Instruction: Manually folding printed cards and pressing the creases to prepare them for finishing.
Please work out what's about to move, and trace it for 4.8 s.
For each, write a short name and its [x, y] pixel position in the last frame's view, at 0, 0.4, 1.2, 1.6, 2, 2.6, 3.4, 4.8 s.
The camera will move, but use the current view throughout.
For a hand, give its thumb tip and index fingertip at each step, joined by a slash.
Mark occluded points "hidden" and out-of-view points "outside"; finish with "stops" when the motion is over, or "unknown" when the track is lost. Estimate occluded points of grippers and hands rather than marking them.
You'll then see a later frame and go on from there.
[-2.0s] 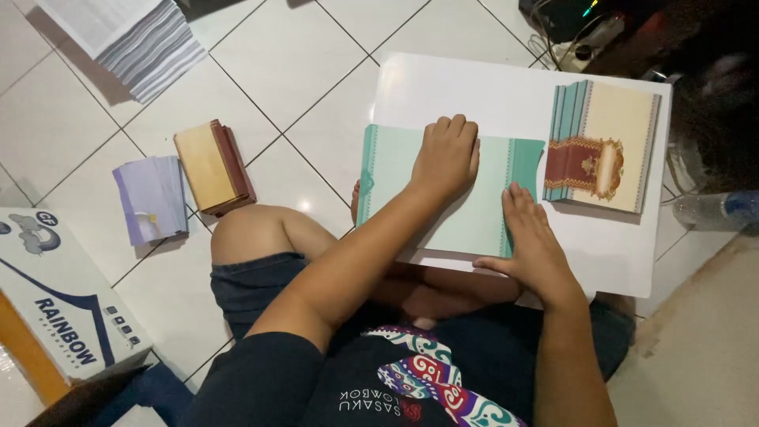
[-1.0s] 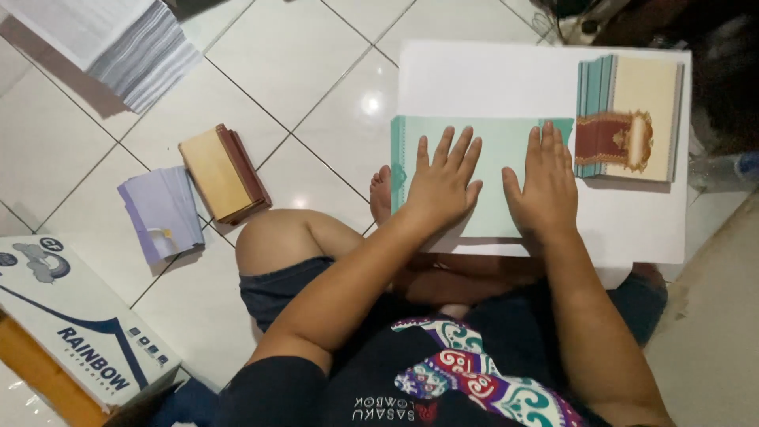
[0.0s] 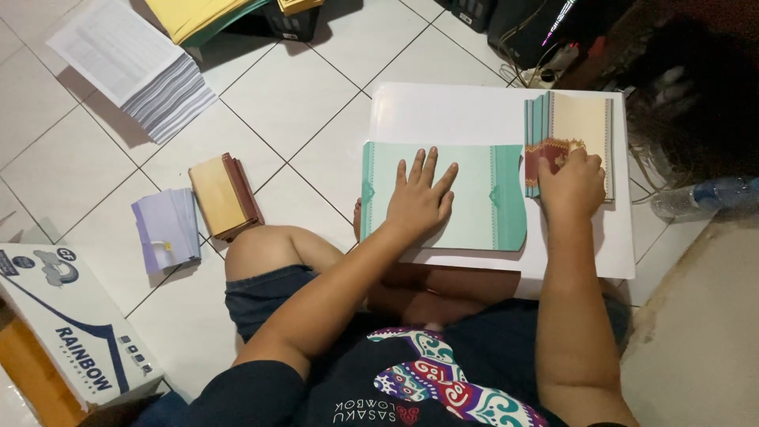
green and cream printed card: [575, 145] [564, 145] [495, 204] [463, 194] [453, 202] stops
left hand: [450, 193]/[455, 167] [435, 205]/[443, 195] [395, 219]/[385, 181] [351, 200]/[352, 185] [387, 219]/[372, 185] [382, 215]/[372, 184] [451, 182]/[445, 148] [441, 180]/[436, 149]
right hand: [542, 162]/[572, 160] [572, 155]/[578, 169] [555, 236]/[566, 216] [517, 227]/[519, 211] [507, 228]/[519, 206] [504, 227]/[516, 206] [503, 224]/[514, 203] [475, 200]/[495, 169]

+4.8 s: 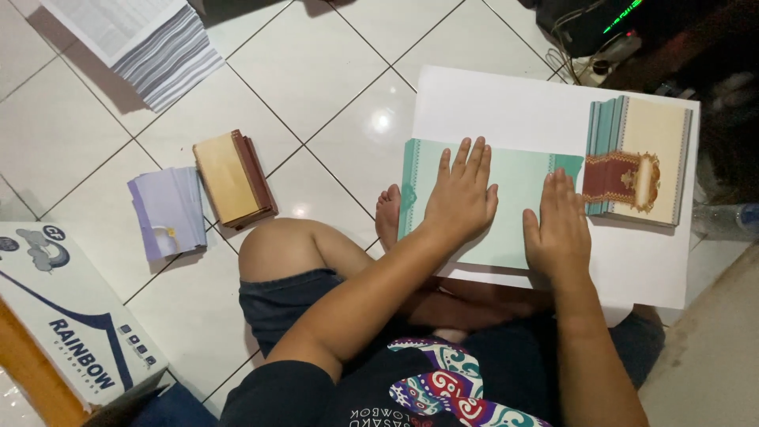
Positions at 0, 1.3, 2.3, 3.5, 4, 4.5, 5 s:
green and cream printed card: [491, 205] [509, 208] [500, 211] [491, 214] [503, 214] [491, 204] [493, 206]
left hand: [494, 186]/[490, 150] [516, 176]/[507, 139] [512, 182]/[502, 147] [487, 228]/[490, 191] [465, 289]/[494, 250] [485, 225]/[486, 191] [490, 211]/[490, 176]
right hand: [527, 209]/[550, 177] [534, 207]/[559, 179] [530, 213]/[554, 183] [515, 220]/[549, 192] [476, 194]/[500, 159] [512, 166]/[548, 147] [511, 166]/[548, 146]

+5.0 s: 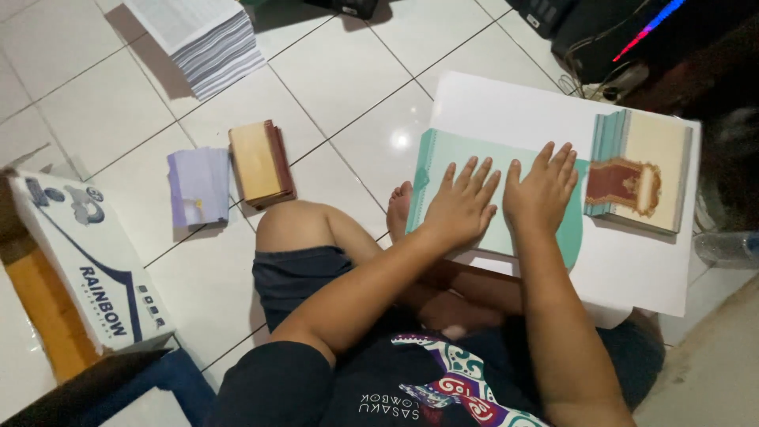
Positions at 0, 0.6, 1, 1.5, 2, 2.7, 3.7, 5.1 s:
green and cream printed card: [646, 171] [646, 171] [646, 171] [638, 158] [640, 155] [632, 155] [573, 169] [500, 193]
left hand: [495, 204]/[496, 172] [361, 156]/[367, 145] [468, 211]/[463, 181] [500, 174]/[500, 164] [499, 176]/[501, 164] [485, 275]/[474, 276] [416, 198]/[416, 189] [459, 244]/[445, 179]
right hand: [516, 162]/[552, 147] [461, 177]/[498, 149] [502, 183]/[514, 155] [606, 181]/[632, 176] [620, 186]/[629, 174] [634, 184]/[642, 169] [619, 235]/[625, 206] [552, 233]/[565, 206]

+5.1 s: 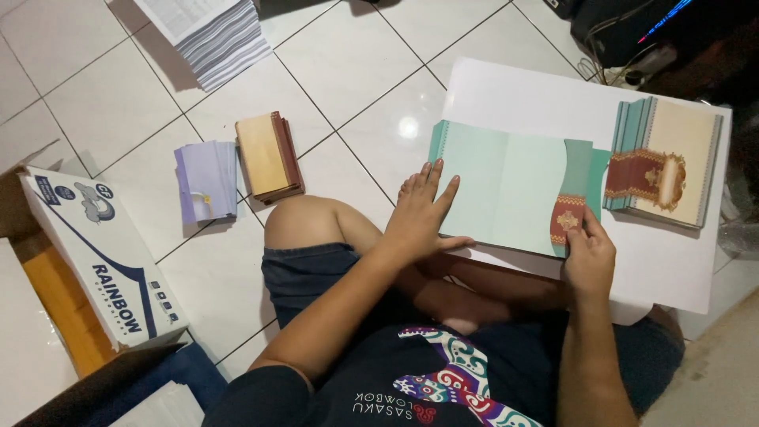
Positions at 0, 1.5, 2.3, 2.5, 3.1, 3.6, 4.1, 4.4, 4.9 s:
green and cream printed card: [516, 190] [520, 190] [515, 186] [518, 194] [528, 199] [517, 196] [505, 188] stops
left hand: [472, 245]/[457, 177] [475, 242]/[460, 176] [510, 156]/[504, 127] [509, 163]/[505, 132] [525, 170]/[521, 136] [508, 172]/[503, 140] [507, 156]/[499, 124] [504, 161]/[495, 130] [460, 142]/[444, 101]
right hand: [572, 233]/[586, 205] [477, 234]/[486, 195] [524, 206]/[563, 181] [524, 211]/[561, 184] [539, 222]/[569, 192] [492, 250]/[530, 196] [477, 253]/[514, 189] [474, 253]/[504, 190] [492, 246]/[515, 196]

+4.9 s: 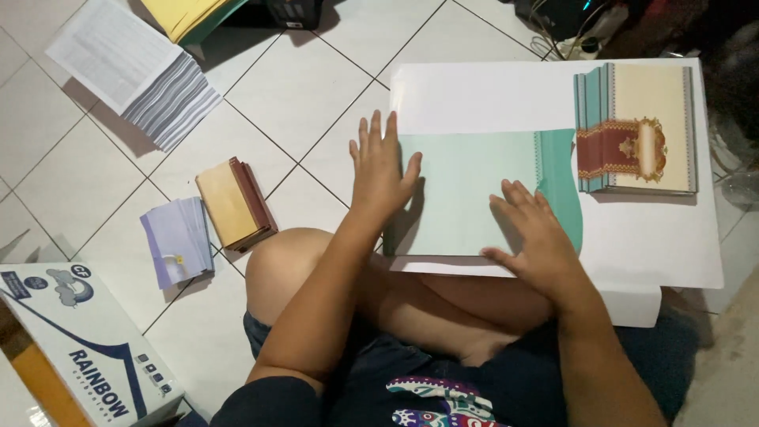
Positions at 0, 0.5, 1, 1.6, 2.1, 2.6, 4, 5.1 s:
stack of unfolded green cards: [480, 193] [476, 188] [474, 185] [476, 184] [481, 189] [507, 192] [522, 177] [478, 179]
green and cream printed card: [480, 192] [476, 187] [474, 183] [476, 183] [482, 187] [507, 191] [522, 176] [478, 178]
left hand: [417, 154]/[392, 116] [399, 177]/[386, 159] [402, 174]/[378, 158] [406, 175]/[379, 155] [407, 173]/[395, 153] [404, 187]/[388, 154] [413, 185]/[404, 156] [469, 190]/[465, 152]
right hand: [477, 256]/[491, 196] [536, 209]/[565, 184] [519, 209]/[555, 183] [493, 166]/[522, 134] [521, 177]/[557, 146] [588, 176]/[605, 156] [578, 205]/[598, 184] [565, 182]/[580, 167]

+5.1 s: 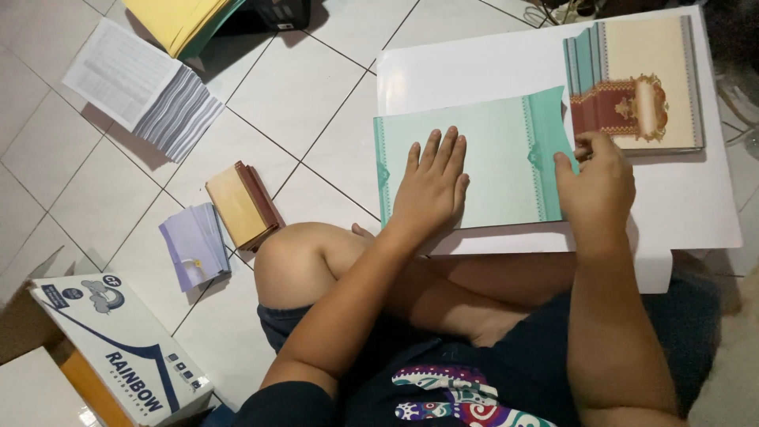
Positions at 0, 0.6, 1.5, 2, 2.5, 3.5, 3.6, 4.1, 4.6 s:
green and cream printed card: [642, 84] [642, 84] [642, 84] [642, 84] [631, 94] [638, 85] [578, 109] [485, 145] [484, 162]
left hand: [466, 176]/[458, 138] [469, 154]/[460, 121] [461, 134]/[440, 102] [468, 187]/[466, 150] [459, 189]/[455, 149] [463, 185]/[456, 153] [452, 174]/[443, 132] [427, 183]/[424, 166] [410, 207]/[398, 166]
right hand: [564, 160]/[579, 143] [500, 169]/[522, 135] [499, 168]/[526, 132] [582, 144]/[583, 125] [601, 131]/[627, 117] [668, 196]/[682, 157] [643, 215]/[652, 171] [531, 193]/[562, 149] [560, 187]/[567, 172]

